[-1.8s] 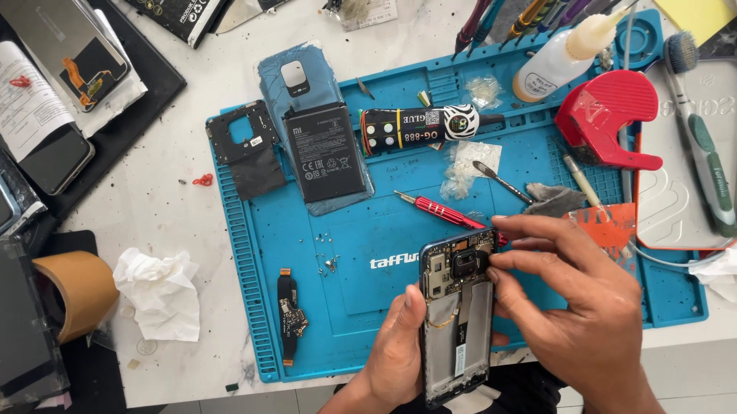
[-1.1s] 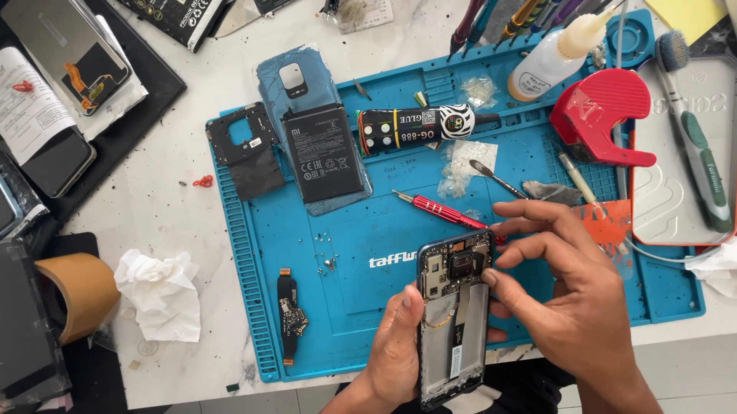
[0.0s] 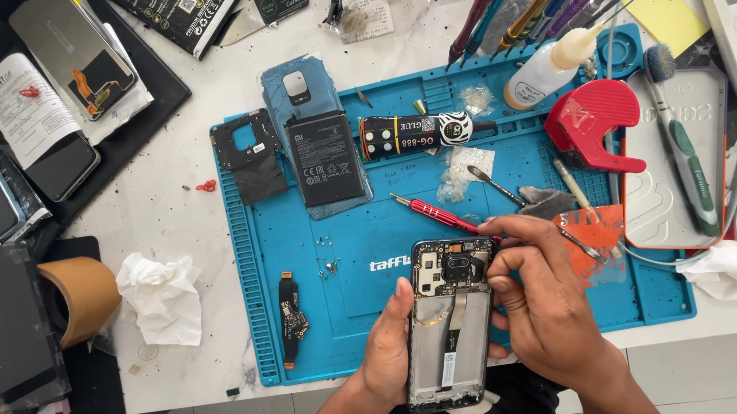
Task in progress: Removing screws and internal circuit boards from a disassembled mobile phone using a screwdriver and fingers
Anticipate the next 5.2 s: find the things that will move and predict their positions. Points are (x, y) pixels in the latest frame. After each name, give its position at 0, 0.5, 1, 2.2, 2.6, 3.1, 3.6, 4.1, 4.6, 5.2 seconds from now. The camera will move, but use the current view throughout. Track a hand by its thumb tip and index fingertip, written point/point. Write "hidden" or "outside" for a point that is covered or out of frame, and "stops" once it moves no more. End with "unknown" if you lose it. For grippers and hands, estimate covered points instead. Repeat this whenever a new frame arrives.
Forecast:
opened phone chassis with motherboard: (450, 323) (444, 321) (442, 322) (428, 331) (424, 334) (420, 330) (417, 325) (401, 312) (419, 314) (423, 313)
thin metal SIM ejector pin: hidden hidden hidden hidden (508, 303) (487, 303) (478, 290) hidden hidden hidden
black rear camera module bracket: (457, 268) (445, 262) (439, 262) (420, 273) (413, 279) (409, 271) (402, 269) (378, 255) (406, 254) (411, 255)
left hand: (402, 276)/(492, 285) (391, 273)/(491, 278) (386, 270)/(486, 280) (376, 274)/(468, 272) (375, 282)/(475, 309) (370, 280)/(467, 298) (356, 283)/(463, 287) (338, 271)/(434, 269) (368, 267)/(451, 269) (371, 266)/(454, 266)
right hand: (505, 270)/(497, 284) (505, 281)/(504, 293) (713, 103)/(694, 114) (685, 88)/(689, 76) (510, 312)/(550, 279) (487, 305)/(520, 299) (477, 297)/(497, 293) (607, 205)/(640, 209) (623, 87)/(642, 91) (636, 77)/(642, 88)

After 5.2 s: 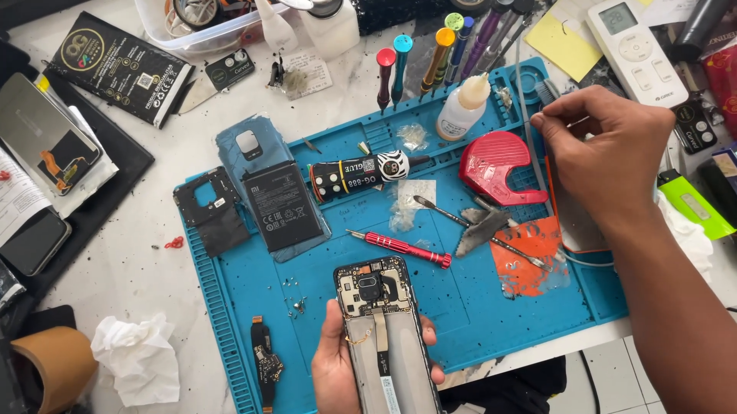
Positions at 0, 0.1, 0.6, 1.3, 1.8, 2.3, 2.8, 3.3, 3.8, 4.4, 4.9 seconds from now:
opened phone chassis with motherboard: (386, 342) (385, 342) (384, 341) (385, 343) (392, 350) (397, 353) (392, 354) (395, 356) (353, 370) (357, 368) (359, 373)
black SIM card tray: hidden hidden hidden hidden hidden hidden (425, 303) (433, 299) (396, 256) (354, 208) (354, 208)
black rear camera module bracket: (370, 286) (369, 288) (370, 289) (368, 288) (379, 294) (388, 300) (380, 298) (384, 300) (334, 317) (342, 311) (345, 314)
left hand: (334, 302)/(411, 292) (334, 302)/(410, 295) (332, 302)/(411, 297) (334, 304)/(409, 295) (337, 308)/(422, 299) (345, 322)/(427, 309) (337, 318)/(419, 304) (342, 317)/(422, 306) (291, 342)/(378, 323) (304, 332)/(381, 320) (301, 341)/(375, 311)
right hand: (538, 107)/(544, 117) (539, 106)/(545, 114) (538, 107)/(542, 116) (527, 116)/(529, 118) (436, 302)/(435, 293) (429, 301)/(450, 290) (429, 316)/(421, 296) (436, 306)/(425, 300) (391, 273)/(391, 259) (384, 290)/(374, 284) (396, 337)/(387, 319)

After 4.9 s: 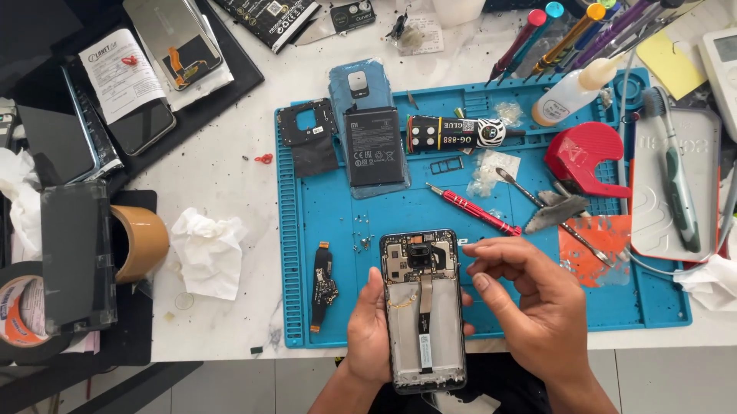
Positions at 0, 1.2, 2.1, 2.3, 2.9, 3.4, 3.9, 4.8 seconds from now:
opened phone chassis with motherboard: (423, 310) (428, 297) stops
black rear camera module bracket: (419, 255) (428, 247) (428, 245) (427, 246) (426, 246) (426, 246) (432, 250) (435, 251)
left hand: (374, 269)/(447, 260) (394, 267)/(425, 239) (401, 266)/(422, 239) (401, 264)/(423, 238) (406, 266)/(442, 238) (399, 264)/(424, 234) (397, 271)/(439, 256) (398, 269)/(436, 246)
right hand: (482, 275)/(476, 257) (438, 257)/(441, 257) (432, 260)/(433, 256) (430, 261)/(433, 258) (424, 271)/(430, 262) (426, 268)/(431, 258) (446, 253)/(441, 248) (457, 249)/(453, 232)

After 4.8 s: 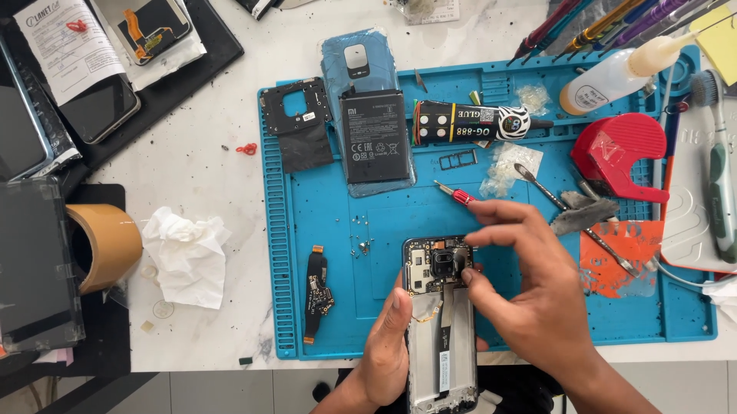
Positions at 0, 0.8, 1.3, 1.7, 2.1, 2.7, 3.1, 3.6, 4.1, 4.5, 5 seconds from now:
black rear camera module bracket: (444, 263) (460, 271) (465, 272) (462, 271) (460, 269) (450, 262) (457, 266) (457, 268) (459, 272) (466, 278) (464, 276)
left hand: (403, 287)/(444, 253) (426, 305)/(461, 250) (429, 308)/(458, 252) (420, 297)/(469, 258) (412, 287)/(460, 258) (414, 290)/(456, 256) (416, 290)/(463, 257) (417, 286)/(471, 270) (424, 287)/(476, 279) (430, 287)/(474, 270) (429, 283)/(472, 272)
right hand: (471, 266)/(468, 248) (473, 281)/(459, 231) (478, 286)/(469, 248) (492, 279)/(483, 251) (473, 287)/(480, 288) (471, 285)/(468, 277) (475, 283)/(477, 284) (477, 291)/(477, 288) (474, 305)/(470, 292) (470, 314)/(471, 301) (475, 296)/(479, 298)

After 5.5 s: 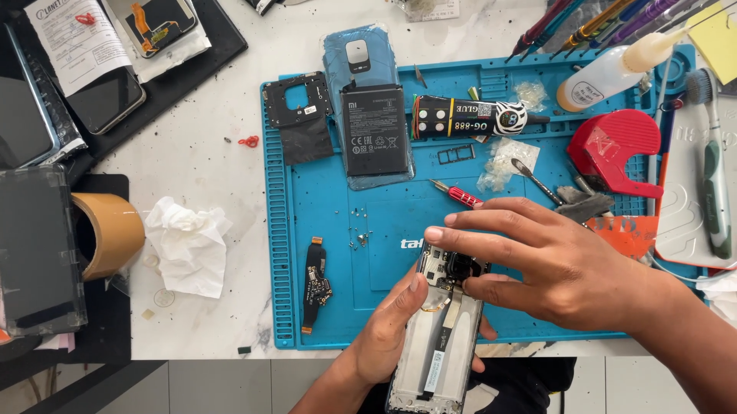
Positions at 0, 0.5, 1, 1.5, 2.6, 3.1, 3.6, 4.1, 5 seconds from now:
opened phone chassis with motherboard: (439, 325) (438, 328) (441, 327) (442, 324) (444, 323) (437, 319) (434, 318) (435, 318) (439, 295)
black rear camera module bracket: (459, 268) (460, 269) (465, 270) (467, 266) (510, 283) (507, 211) (482, 202) (410, 172) (450, 179)
left hand: (426, 273)/(470, 269) (427, 274)/(479, 270) (430, 277)/(477, 268) (427, 275)/(472, 270) (427, 272)/(477, 271) (409, 267)/(477, 261) (397, 268)/(477, 271) (398, 268)/(460, 252) (430, 282)/(392, 222)
right hand: (465, 294)/(460, 280) (465, 301)/(480, 295) (468, 301)/(486, 299) (474, 293)/(470, 258) (517, 287)/(522, 282) (518, 218)/(511, 197) (494, 212)/(487, 188) (419, 175)/(412, 155) (450, 186)/(445, 171)

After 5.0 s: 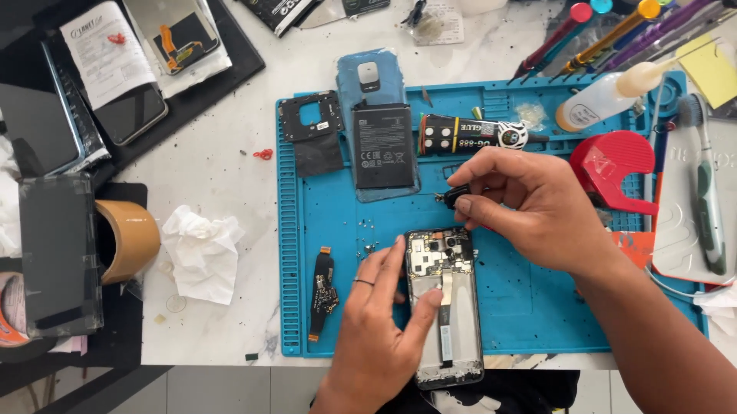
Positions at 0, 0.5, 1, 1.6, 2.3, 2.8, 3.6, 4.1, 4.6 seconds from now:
black rear camera module bracket: (456, 195) (440, 219) (435, 224) (431, 230) (462, 185) (442, 199) (381, 146) stops
tiny camera with flex connector: hidden hidden hidden hidden (397, 200) (342, 199) (338, 189) stops
left hand: (437, 294)/(400, 235) (424, 230)/(427, 225) (422, 224)/(427, 233) (414, 228)/(419, 236) (382, 205)/(388, 209) (327, 201)/(328, 204) (316, 233)/(316, 214) (424, 320)/(404, 266) (441, 326)/(391, 253)
right hand: (456, 202)/(452, 188) (448, 224)/(442, 211) (445, 229)/(436, 215) (442, 233)/(436, 218) (469, 193)/(468, 173) (449, 206)/(447, 188) (382, 146)/(379, 127) (489, 308)/(490, 261) (470, 313)/(488, 263)

